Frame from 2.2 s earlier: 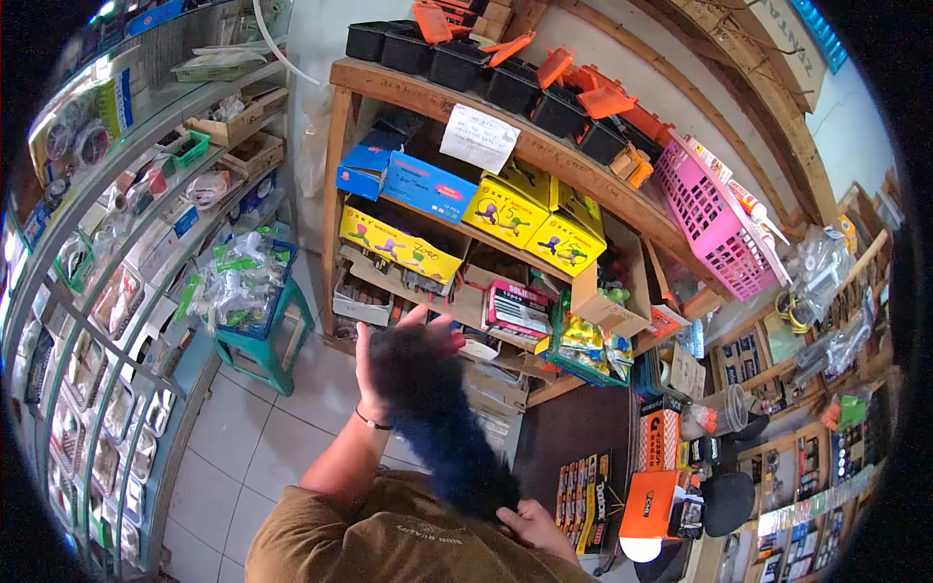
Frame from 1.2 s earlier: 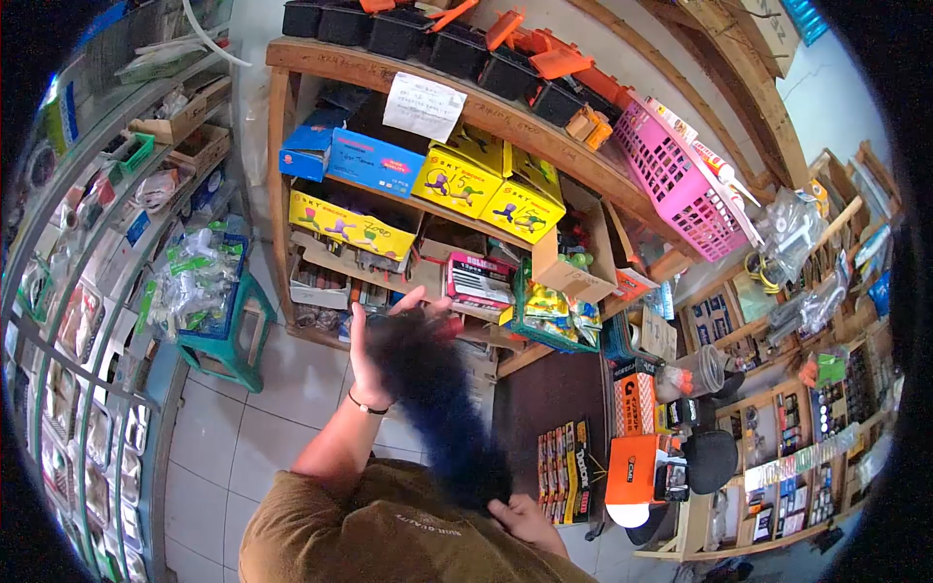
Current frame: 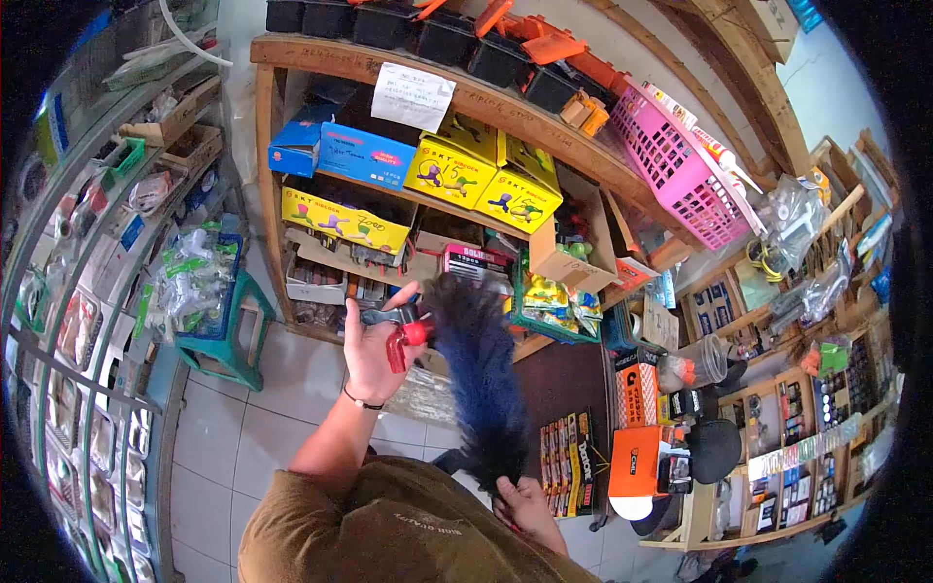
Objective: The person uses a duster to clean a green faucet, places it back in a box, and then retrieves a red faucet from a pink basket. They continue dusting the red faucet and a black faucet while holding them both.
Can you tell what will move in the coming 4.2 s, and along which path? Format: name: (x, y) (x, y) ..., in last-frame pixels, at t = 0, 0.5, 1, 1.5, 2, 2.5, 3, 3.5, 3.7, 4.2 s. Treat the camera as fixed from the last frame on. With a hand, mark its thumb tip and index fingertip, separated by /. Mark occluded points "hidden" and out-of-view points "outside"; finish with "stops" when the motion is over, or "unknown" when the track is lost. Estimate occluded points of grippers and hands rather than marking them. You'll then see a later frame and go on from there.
black and blue feather duster: (483, 382) (500, 381) (562, 369) (584, 343) (601, 329) (584, 347) (566, 359) stops
red plastic faucet: (404, 343) (436, 337) (517, 331) (585, 325) (579, 309) (568, 324) (582, 315) (597, 307) (602, 303) (605, 300)
black faucet: (388, 315) (420, 314) (503, 308) (577, 303) (571, 288) (558, 297) (563, 296) (577, 292) (583, 290) (588, 286)
left hand: (342, 296)/(415, 281) (380, 297)/(440, 282) (539, 311)/(548, 297) (541, 292)/(595, 286) (543, 269)/(585, 264) (540, 279)/(579, 277) (554, 277)/(584, 274) (555, 273)/(586, 272) (567, 272)/(596, 270) (565, 266)/(601, 269)
right hand: (502, 479)/(502, 503) (525, 468)/(538, 491) (588, 415)/(568, 402) (602, 382)/(581, 381) (622, 365)/(600, 369) (610, 382)/(591, 384) (601, 394)/(580, 389) (611, 392)/(590, 390) (605, 402)/(589, 393) (603, 398)/(592, 383)

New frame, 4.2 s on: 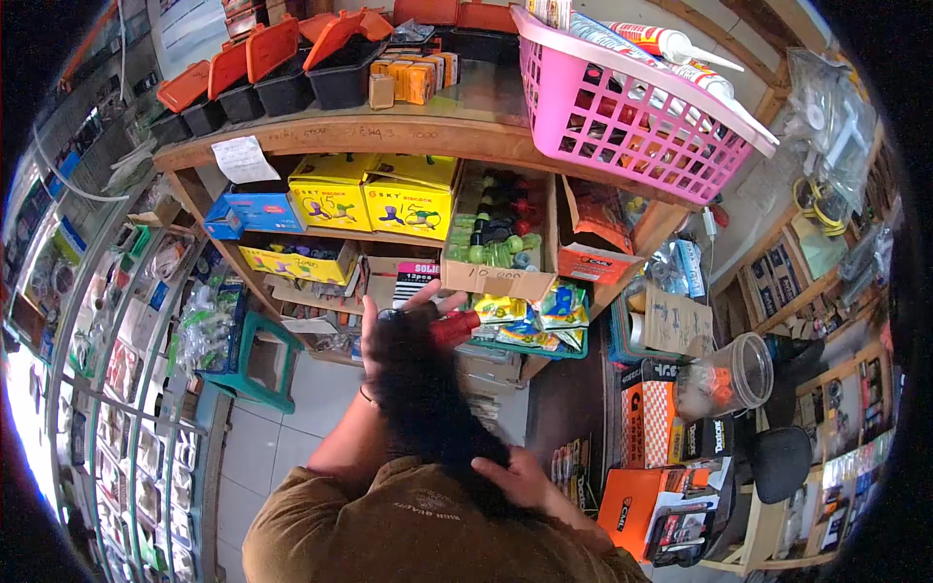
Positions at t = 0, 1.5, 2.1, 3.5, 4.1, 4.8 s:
black and blue feather duster: (430, 405) (471, 382) (435, 424) (468, 401) (504, 373) (450, 409)
red plastic faucet: (455, 328) (410, 366) (459, 357) hidden (439, 369) (483, 344)
black faucet: (415, 312) (385, 339) hidden (391, 350) (419, 341) hidden
left hand: (366, 293)/(443, 283) (345, 320)/(412, 300) (353, 330)/(442, 318) (360, 326)/(438, 312) (372, 322)/(440, 304) (384, 314)/(458, 303)
right hand: (475, 460)/(475, 436) (485, 448)/(482, 440) (475, 475)/(477, 460) (498, 466)/(494, 455) (507, 446)/(499, 441) (505, 456)/(498, 448)

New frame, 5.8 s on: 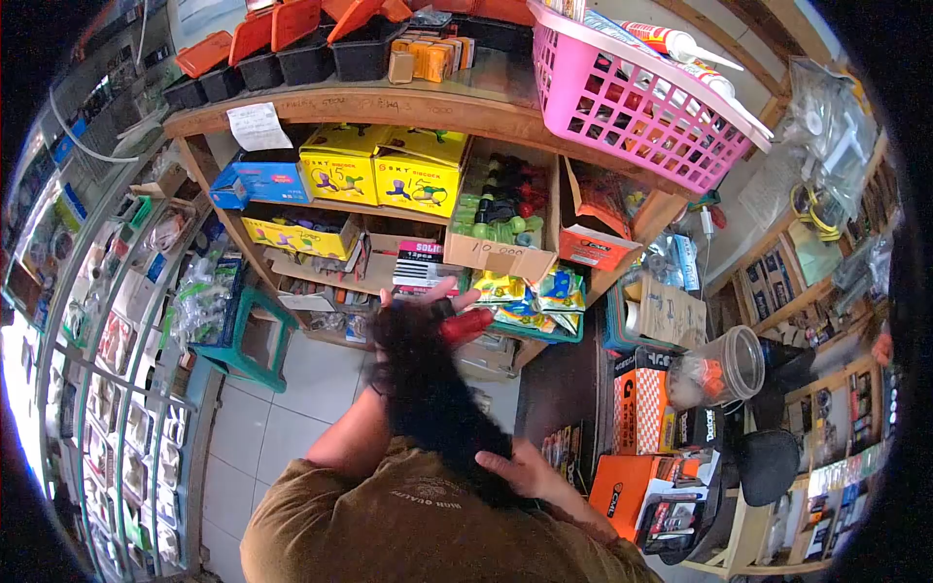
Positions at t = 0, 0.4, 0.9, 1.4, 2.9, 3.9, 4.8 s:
black and blue feather duster: (434, 398) (476, 358) (508, 345) (476, 368) (452, 376) (423, 398) (445, 379)
red plastic faucet: (465, 326) (419, 340) (434, 332) (440, 344) (387, 360) (447, 325) (453, 329)
black faucet: (437, 309) (396, 310) (414, 312) hidden hidden (439, 291) (440, 283)
left hand: (381, 287)/(457, 279) (359, 291)/(428, 275) (377, 294)/(437, 283) (427, 309)/(454, 315) (382, 300)/(433, 282) (405, 285)/(453, 266) (401, 293)/(443, 271)
right hand: (492, 438)/(492, 428) (485, 434)/(485, 419) (513, 412)/(507, 404) (494, 419)/(488, 411) (493, 432)/(486, 417) (489, 433)/(492, 425) (489, 438)/(487, 414)

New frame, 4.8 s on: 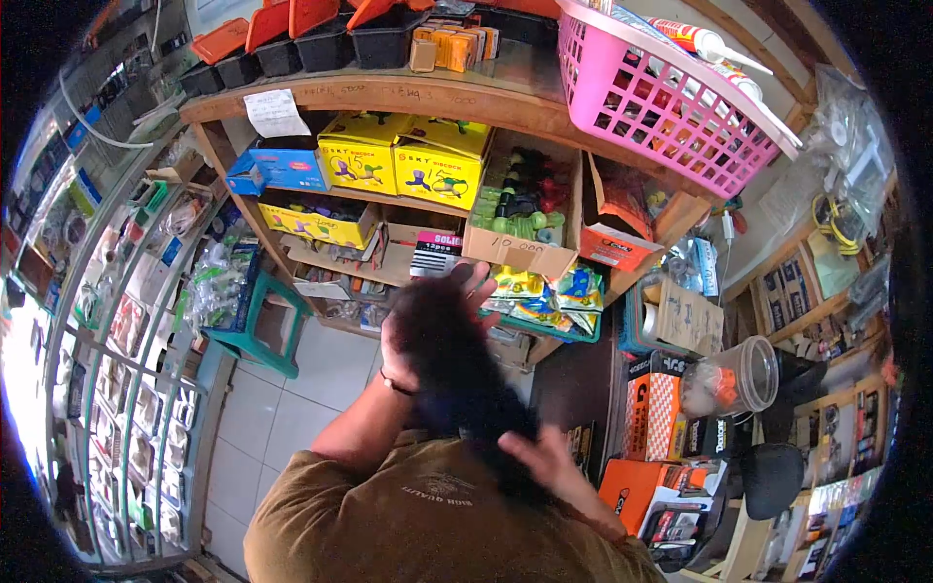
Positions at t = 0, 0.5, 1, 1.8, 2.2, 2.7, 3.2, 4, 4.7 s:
black and blue feather duster: (458, 376) (446, 381) (422, 401) (434, 393) (510, 343) (462, 382) (430, 403) (473, 370) (456, 375)
red plastic faucet: (468, 326) (472, 328) (449, 326) (459, 324) (432, 328) (481, 328) (460, 327) (407, 346) (407, 342)
black faucet: (458, 278) (453, 280) (439, 291) (453, 285) (438, 295) (460, 280) (450, 292) (455, 286) (460, 282)
right hand: (499, 439)/(499, 413) (505, 424)/(503, 409) (483, 441)/(479, 419) (499, 428)/(504, 419) (513, 422)/(509, 406) (511, 428)/(504, 408) (493, 445)/(493, 426) (501, 435)/(497, 418) (495, 435)/(495, 417)

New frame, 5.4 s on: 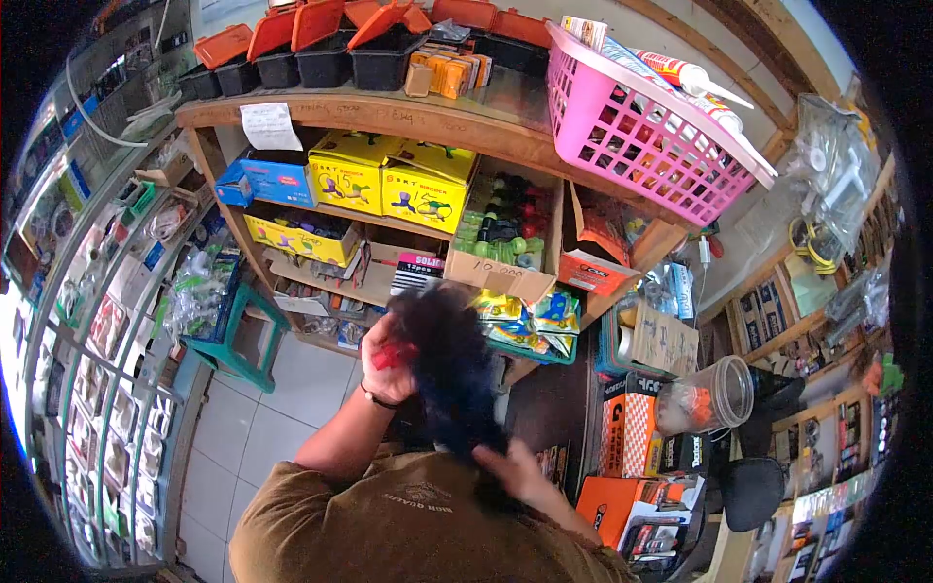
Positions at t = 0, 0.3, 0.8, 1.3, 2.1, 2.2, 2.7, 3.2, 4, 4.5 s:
black and blue feather duster: (455, 379) (436, 388) (484, 363) (471, 366) (423, 397) (499, 353) (449, 388) (437, 394) (415, 420) (431, 396)
red plastic faucet: (392, 356) (374, 356) (407, 351) (400, 350) (442, 336) (414, 339) (476, 346) (461, 344) (438, 353) (426, 355)
black faucet: (429, 312) (423, 316) (414, 322) (406, 320) (436, 289) (413, 310) (461, 296) (448, 297) (429, 313) hidden
left hand: (396, 302)/(437, 289) (385, 298)/(429, 286) (386, 309)/(433, 294) (385, 308)/(439, 289) (385, 293)/(437, 281) (380, 295)/(431, 278) (409, 297)/(461, 288) (397, 297)/(442, 284) (375, 305)/(437, 294) (372, 302)/(428, 290)
right hand: (474, 450)/(470, 432) (472, 446)/(468, 438) (485, 439)/(485, 427) (481, 445)/(475, 430) (474, 456)/(468, 432) (493, 434)/(484, 422) (486, 449)/(477, 438) (485, 447)/(481, 445) (470, 468)/(470, 443) (472, 450)/(472, 446)

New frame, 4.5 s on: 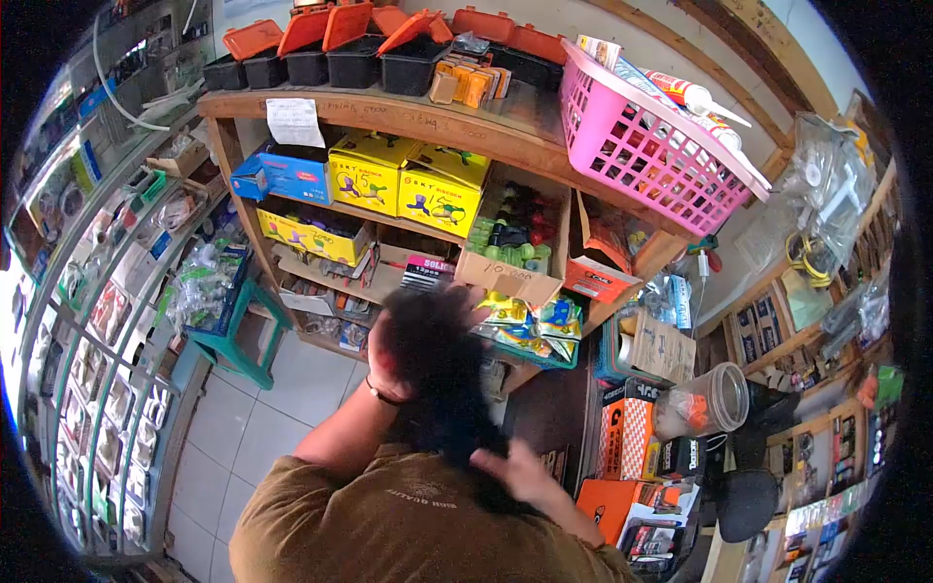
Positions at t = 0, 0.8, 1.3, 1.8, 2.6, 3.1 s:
black and blue feather duster: (445, 386) (487, 364) (484, 380) (422, 375) (378, 236) (365, 168)
red plastic faucet: (444, 344) (427, 345) (437, 377) (366, 355) (219, 387) (218, 363)
black faucet: hidden hidden hidden hidden (215, 371) (221, 341)
left hand: (394, 292)/(447, 284) (418, 294)/(471, 286) (458, 334)/(487, 330) (380, 315)/(411, 308) (214, 364)/(225, 355) (210, 341)/(234, 332)
right hand: (483, 439)/(482, 437) (491, 435)/(489, 419) (496, 439)/(485, 445) (493, 496)/(491, 470) (362, 322)/(359, 319) (355, 193)/(359, 206)

